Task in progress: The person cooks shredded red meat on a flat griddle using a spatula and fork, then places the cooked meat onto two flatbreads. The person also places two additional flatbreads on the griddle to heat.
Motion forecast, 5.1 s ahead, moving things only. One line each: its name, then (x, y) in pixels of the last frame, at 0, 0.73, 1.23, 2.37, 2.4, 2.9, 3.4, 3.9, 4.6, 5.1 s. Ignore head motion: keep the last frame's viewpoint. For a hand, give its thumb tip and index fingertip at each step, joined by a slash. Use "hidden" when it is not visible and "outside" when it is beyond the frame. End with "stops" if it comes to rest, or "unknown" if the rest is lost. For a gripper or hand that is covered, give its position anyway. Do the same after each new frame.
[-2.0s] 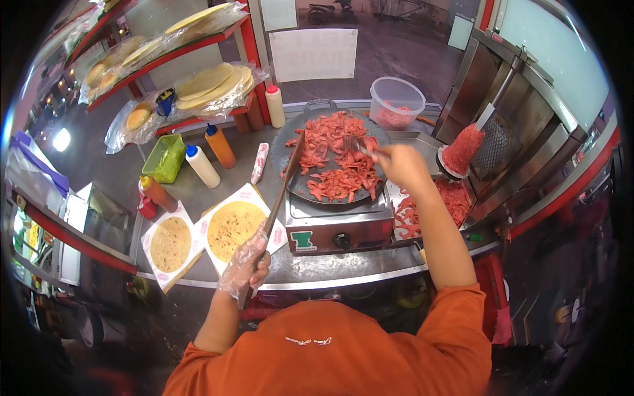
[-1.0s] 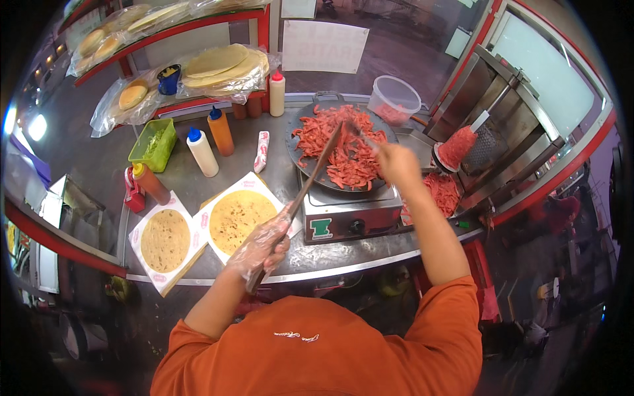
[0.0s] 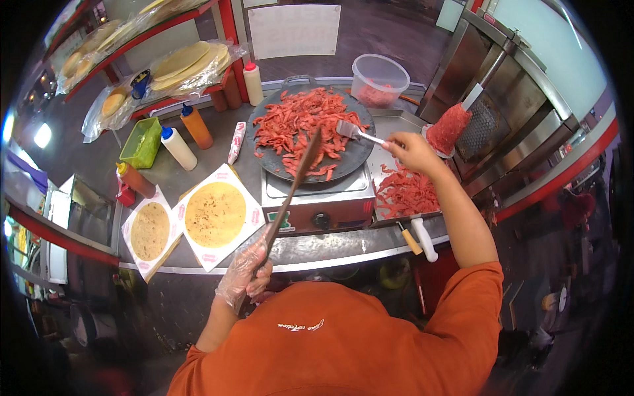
long wooden spatula: (282, 211) (229, 199) (259, 187) (258, 192) (257, 194) (245, 168) (263, 176) (259, 148) (233, 150) (262, 162)
metal tongs: (371, 138) (352, 111) (337, 128) (363, 121) (363, 120) (338, 127) (352, 125) (342, 109) (360, 112) (366, 114)
left hand: (260, 246)/(270, 232) (222, 232)/(231, 221) (248, 211)/(259, 214) (246, 221)/(251, 210) (245, 221)/(248, 208) (229, 188)/(242, 179) (250, 193)/(259, 180) (263, 162)/(263, 148) (231, 160)/(234, 149) (250, 181)/(256, 168)
right hand: (385, 147)/(388, 147) (366, 130)/(371, 117) (348, 136)/(353, 128) (354, 134)/(362, 141) (354, 132)/(362, 140) (343, 132)/(341, 117) (360, 140)/(366, 129) (354, 118)/(355, 106) (364, 120)/(370, 112) (373, 123)/(377, 114)

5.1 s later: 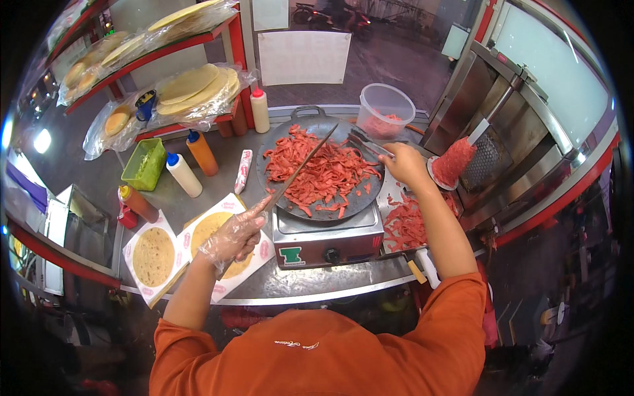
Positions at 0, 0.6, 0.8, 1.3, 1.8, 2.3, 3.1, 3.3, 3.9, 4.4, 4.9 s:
long wooden spatula: (274, 198) (226, 227) (222, 228) (279, 222) (249, 225) (232, 215) (261, 185) (262, 207) (252, 194) (224, 219) (248, 215)
metal tongs: (374, 148) (362, 133) (360, 145) (364, 133) (368, 145) (480, 273) (410, 157) (362, 155) (391, 154) (358, 160) (360, 132)
left hand: (264, 219)/(267, 203) (214, 260)/(221, 243) (208, 259)/(216, 242) (267, 249)/(273, 232) (233, 256)/(243, 239) (208, 245)/(218, 232) (245, 213)/(243, 192) (262, 226)/(256, 211) (253, 203)/(253, 189) (219, 232)/(224, 217) (239, 228)/(246, 214)
right hand: (381, 157)/(385, 148) (367, 142)/(371, 137) (366, 152)/(370, 145) (368, 142)/(372, 136) (374, 153)/(377, 145) (485, 291)/(489, 279) (422, 169)/(418, 176) (363, 155)/(368, 167) (382, 156)/(391, 162) (389, 164)/(388, 146) (373, 143)/(377, 137)

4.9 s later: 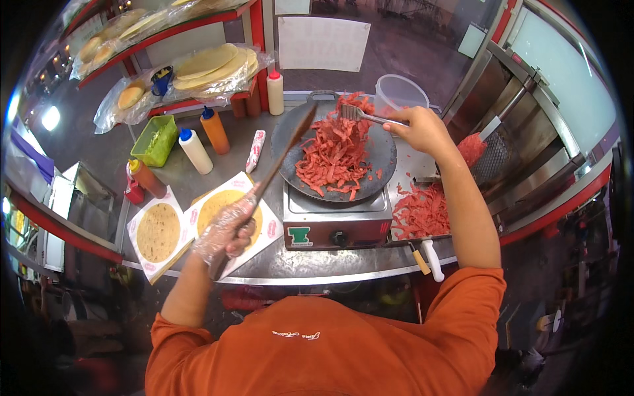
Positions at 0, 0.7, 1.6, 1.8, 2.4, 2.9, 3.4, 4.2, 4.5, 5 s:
long wooden spatula: (260, 191) (254, 186) (278, 219) (263, 206) (260, 194) (254, 196) (266, 199) (276, 207) (262, 206) (154, 224)
metal tongs: (374, 119) (372, 129) (349, 167) (371, 146) (358, 143) (356, 157) (357, 149) (374, 152) (386, 175) (279, 150)
left hand: (250, 203)/(258, 191) (243, 200)/(253, 189) (266, 240)/(276, 229) (253, 225)/(261, 213) (251, 209)/(258, 199) (242, 214)/(250, 202) (258, 219)/(266, 211) (269, 236)/(264, 219) (249, 229)/(256, 210) (143, 251)/(155, 235)
right hand: (387, 130)/(391, 125) (386, 139)/(391, 125) (365, 178)/(372, 166) (366, 153)/(372, 161) (360, 157)/(365, 155) (364, 170)/(373, 160) (366, 160)/(371, 154) (380, 166)/(386, 157) (385, 199)/(391, 192) (271, 161)/(283, 156)

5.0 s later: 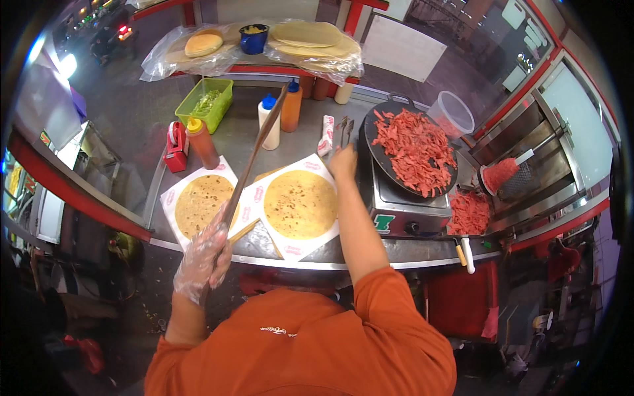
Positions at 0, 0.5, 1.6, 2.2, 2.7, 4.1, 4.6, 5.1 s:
long wooden spatula: (235, 198) (194, 231) (359, 197) (374, 180) (366, 194) (383, 202) (385, 201) (390, 190)
metal tongs: (345, 139) (347, 131) (446, 152) (444, 144) (433, 166) (467, 216) stops
left hand: (223, 232)/(226, 211) (184, 274)/(191, 256) (352, 226)/(346, 212) (369, 196)/(363, 189) (365, 208)/(356, 198) (382, 226)/(372, 200) (383, 228)/(372, 202) (382, 219)/(373, 194)
right hand: (337, 148)/(347, 146) (344, 140)/(347, 140) (452, 164)/(446, 160) (452, 155)/(445, 157) (438, 172)/(436, 168) (576, 286)/(551, 308) (559, 289)/(548, 305) (429, 302)/(407, 295)

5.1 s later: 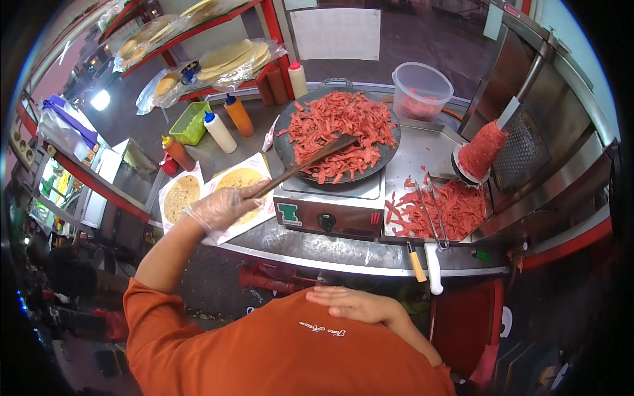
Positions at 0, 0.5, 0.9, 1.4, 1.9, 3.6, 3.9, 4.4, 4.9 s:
long wooden spatula: (282, 177) (284, 172) (291, 185) (272, 176) (283, 175) (264, 160) (250, 160) (252, 156) (276, 184)
metal tongs: (433, 213) (433, 213) (433, 213) (433, 209) (433, 157) (377, 93) (389, 123) (378, 103) (362, 131)
left hand: (260, 205)/(266, 182) (260, 202)/(264, 181) (270, 214)/(274, 195) (258, 199)/(257, 181) (272, 195)/(278, 172) (255, 174)/(263, 165) (243, 170)/(253, 160) (242, 165)/(257, 159) (261, 200)/(274, 188)
right hand: (333, 314)/(312, 298) (332, 296)/(318, 292) (383, 274)/(377, 265) (435, 231)/(447, 210) (439, 177)/(446, 160) (389, 112)/(391, 95) (401, 132)/(403, 129) (388, 117)/(398, 109) (372, 133)/(385, 142)

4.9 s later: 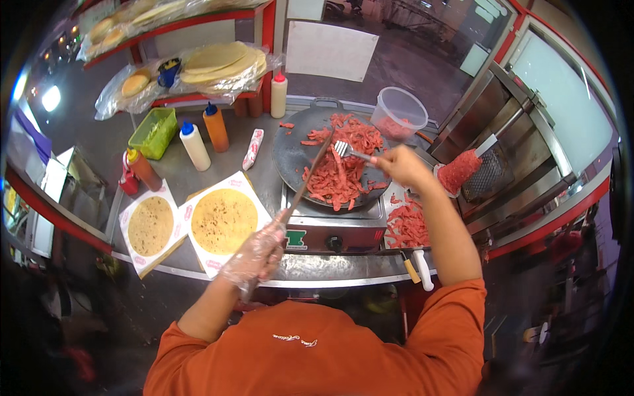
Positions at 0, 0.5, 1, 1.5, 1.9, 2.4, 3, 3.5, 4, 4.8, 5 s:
long wooden spatula: (289, 211) (288, 223) (248, 196) (260, 205) (264, 207) (266, 221) (270, 220) (286, 236) (269, 188) (251, 190) (281, 214)
metal tongs: (363, 155) (382, 169) (396, 168) (409, 168) (369, 136) (373, 178) (356, 233) (407, 177) (360, 142) (367, 149) (357, 171)
left hand: (279, 231)/(281, 215) (280, 247)/(278, 232) (243, 214)/(242, 200) (255, 229)/(253, 213) (256, 232)/(257, 216) (257, 245)/(258, 227) (254, 252)/(254, 231) (266, 269)/(269, 249) (260, 204)/(264, 190) (240, 219)/(243, 205) (265, 241)/(265, 225)
right hand: (376, 159)/(383, 166) (388, 166)/(393, 182) (403, 187)/(403, 166) (417, 170)/(420, 178) (382, 147)/(386, 143) (386, 191)/(392, 175) (369, 255)/(375, 239) (415, 189)/(417, 181) (370, 152)/(378, 154) (381, 163)/(388, 155) (374, 188)/(378, 175)

